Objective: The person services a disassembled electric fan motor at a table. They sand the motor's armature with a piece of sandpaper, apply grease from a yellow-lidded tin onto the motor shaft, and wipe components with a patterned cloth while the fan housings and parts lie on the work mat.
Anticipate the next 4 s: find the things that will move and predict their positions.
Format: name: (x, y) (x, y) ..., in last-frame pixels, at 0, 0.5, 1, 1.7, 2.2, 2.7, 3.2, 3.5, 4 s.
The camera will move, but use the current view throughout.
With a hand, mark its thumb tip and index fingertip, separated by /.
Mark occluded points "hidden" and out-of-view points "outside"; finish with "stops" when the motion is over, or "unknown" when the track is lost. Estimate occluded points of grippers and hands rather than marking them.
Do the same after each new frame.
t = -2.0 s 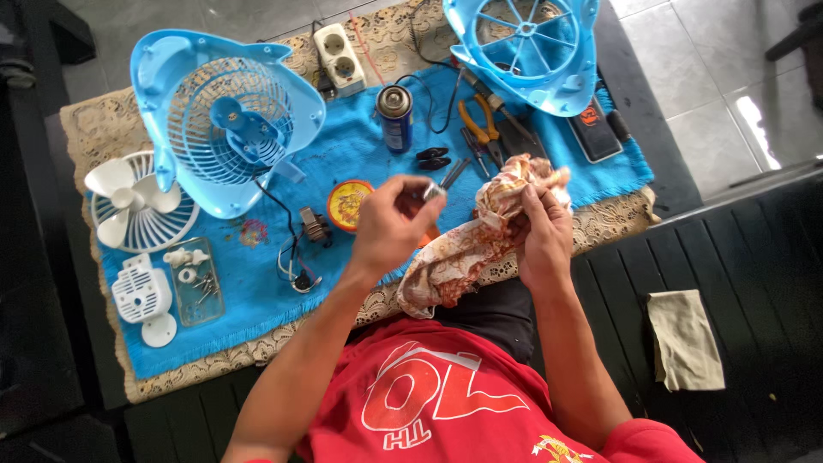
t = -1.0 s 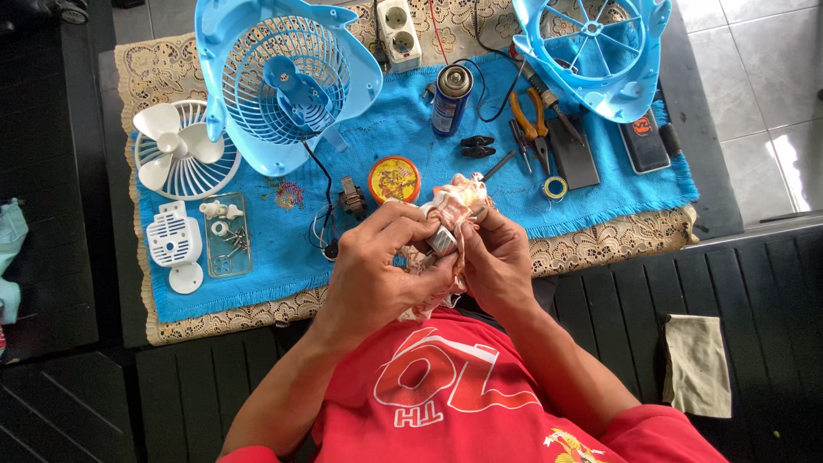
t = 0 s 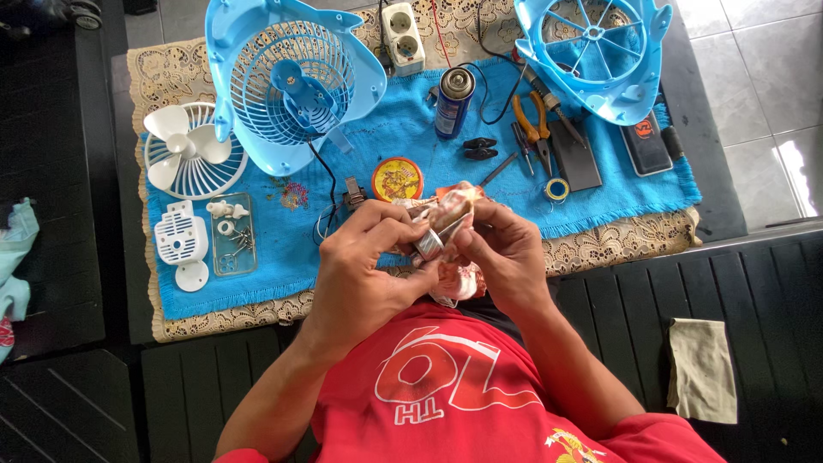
metal motor armature with shaft: (430, 244) (429, 249) (347, 230) (355, 231) (390, 197) (404, 192) stops
white and orange patterned cloth: (454, 231) (453, 231) (505, 232) (514, 225) stops
orange sandpaper piece: (444, 192) (444, 192) (444, 192) (445, 190) (455, 177) (431, 192) (435, 179) (443, 164) (427, 174)
left hand: (437, 265)/(423, 227) (433, 268)/(424, 238) (357, 240)/(340, 216) (369, 242)/(347, 220) (401, 204)/(387, 184) (409, 204)/(400, 181) (410, 206)/(398, 185) stops
right hand: (464, 229)/(455, 212) (452, 222)/(450, 233) (587, 178)/(593, 169) (461, 190)/(467, 173) (472, 172)/(469, 163) (441, 178)/(450, 178) (449, 173)/(453, 174) (456, 165)/(463, 163) (439, 170)/(437, 174)

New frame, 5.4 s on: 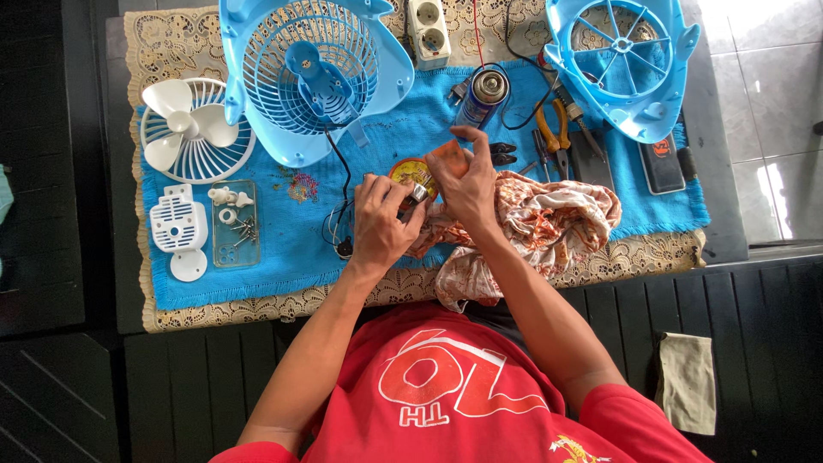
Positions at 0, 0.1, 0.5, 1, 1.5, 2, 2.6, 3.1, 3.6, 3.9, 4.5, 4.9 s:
right hand: (429, 158)/(453, 135) (426, 168)/(436, 152) (430, 159)/(429, 154) (429, 160)/(431, 158) (429, 161)/(431, 157) (427, 177)/(428, 173) (429, 180)/(430, 175) (431, 181)/(430, 176) (427, 158)/(427, 156) (426, 177)/(425, 170) (423, 180)/(424, 172) (419, 162)/(420, 155)

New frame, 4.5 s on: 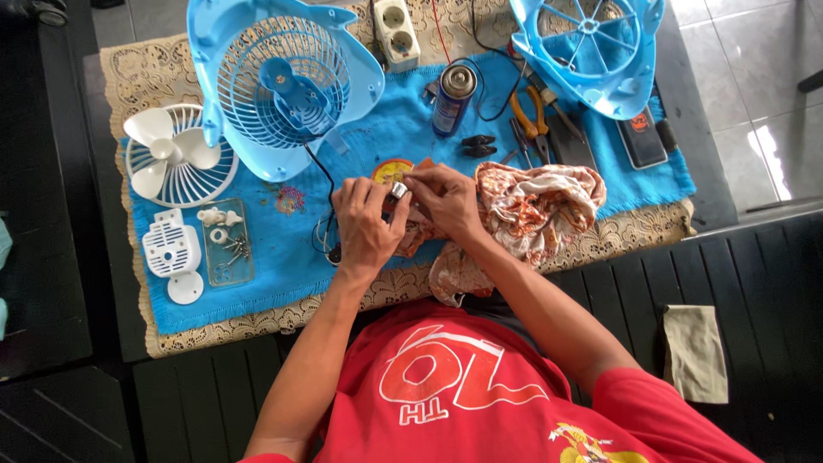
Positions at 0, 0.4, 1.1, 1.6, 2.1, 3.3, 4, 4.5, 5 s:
orange sandpaper piece: (424, 166) (417, 150) (412, 147) (410, 146) (419, 168) (414, 159) (415, 162) (407, 133) (432, 147)
right hand: (408, 181)/(408, 173) (402, 163)/(402, 156) (396, 158)/(396, 143) (398, 163)/(394, 143) (408, 188)/(401, 165) (406, 179)/(397, 157) (410, 182)/(400, 164) (402, 139)/(395, 127) (418, 164)/(426, 135)

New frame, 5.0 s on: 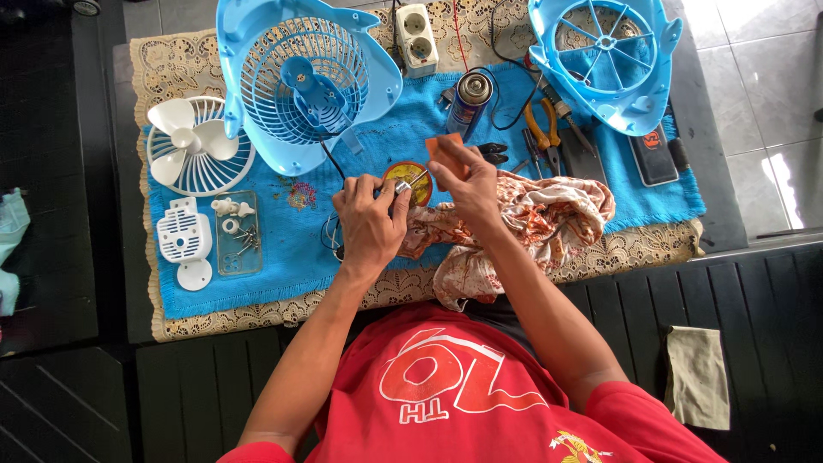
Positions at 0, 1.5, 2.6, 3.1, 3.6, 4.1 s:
orange sandpaper piece: (445, 152) (418, 162) (416, 160) (407, 143) (404, 136) (410, 150)
right hand: (430, 168)/(439, 140) (412, 181)/(409, 160) (412, 182)/(406, 161) (402, 165)/(397, 146) (400, 156)/(398, 137) (406, 170)/(402, 152)

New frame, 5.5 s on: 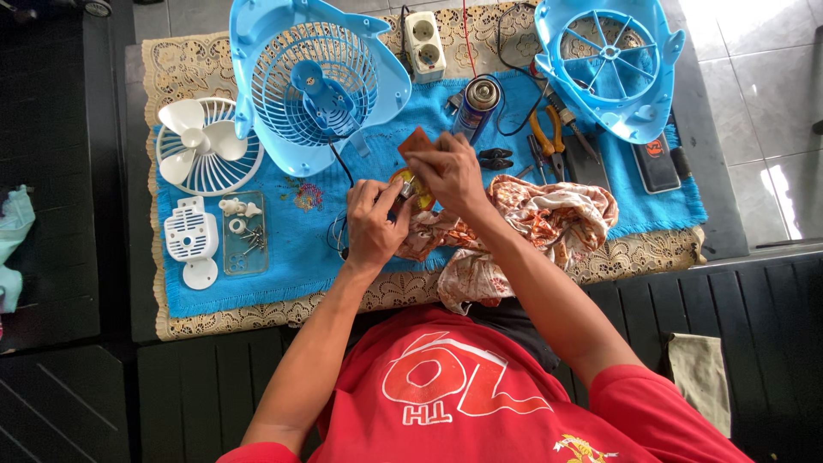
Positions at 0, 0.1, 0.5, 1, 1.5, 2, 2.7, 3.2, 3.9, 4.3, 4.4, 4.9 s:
orange sandpaper piece: (417, 144) (418, 139) (419, 161) (424, 158) (419, 138) (413, 142) (413, 135) (413, 155) (413, 154) (417, 144) (421, 158) (423, 141)
right hand: (411, 164)/(410, 151) (411, 154)/(411, 145) (418, 186)/(412, 172) (420, 179)/(418, 168) (413, 152)/(414, 143) (408, 161)/(405, 149) (406, 154)/(407, 143) (409, 176)/(406, 162) (407, 174)/(405, 159) (409, 163)/(409, 151) (413, 180)/(412, 165) (416, 155)/(418, 145)

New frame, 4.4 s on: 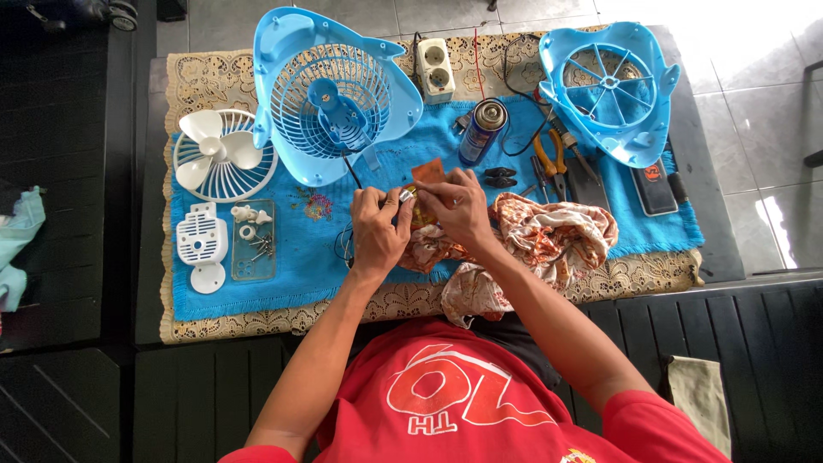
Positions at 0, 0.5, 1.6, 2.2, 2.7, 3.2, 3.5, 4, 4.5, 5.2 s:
orange sandpaper piece: (428, 174) (431, 157) (435, 177) (429, 170) (424, 160) (425, 162) (423, 178) (425, 159) stops
right hand: (420, 194)/(419, 180) (424, 170)/(426, 161) (432, 196)/(429, 180) (421, 188)/(422, 173) (417, 174)/(417, 163) (416, 177)/(419, 168) (417, 194)/(421, 184) (416, 175)/(420, 168) stops

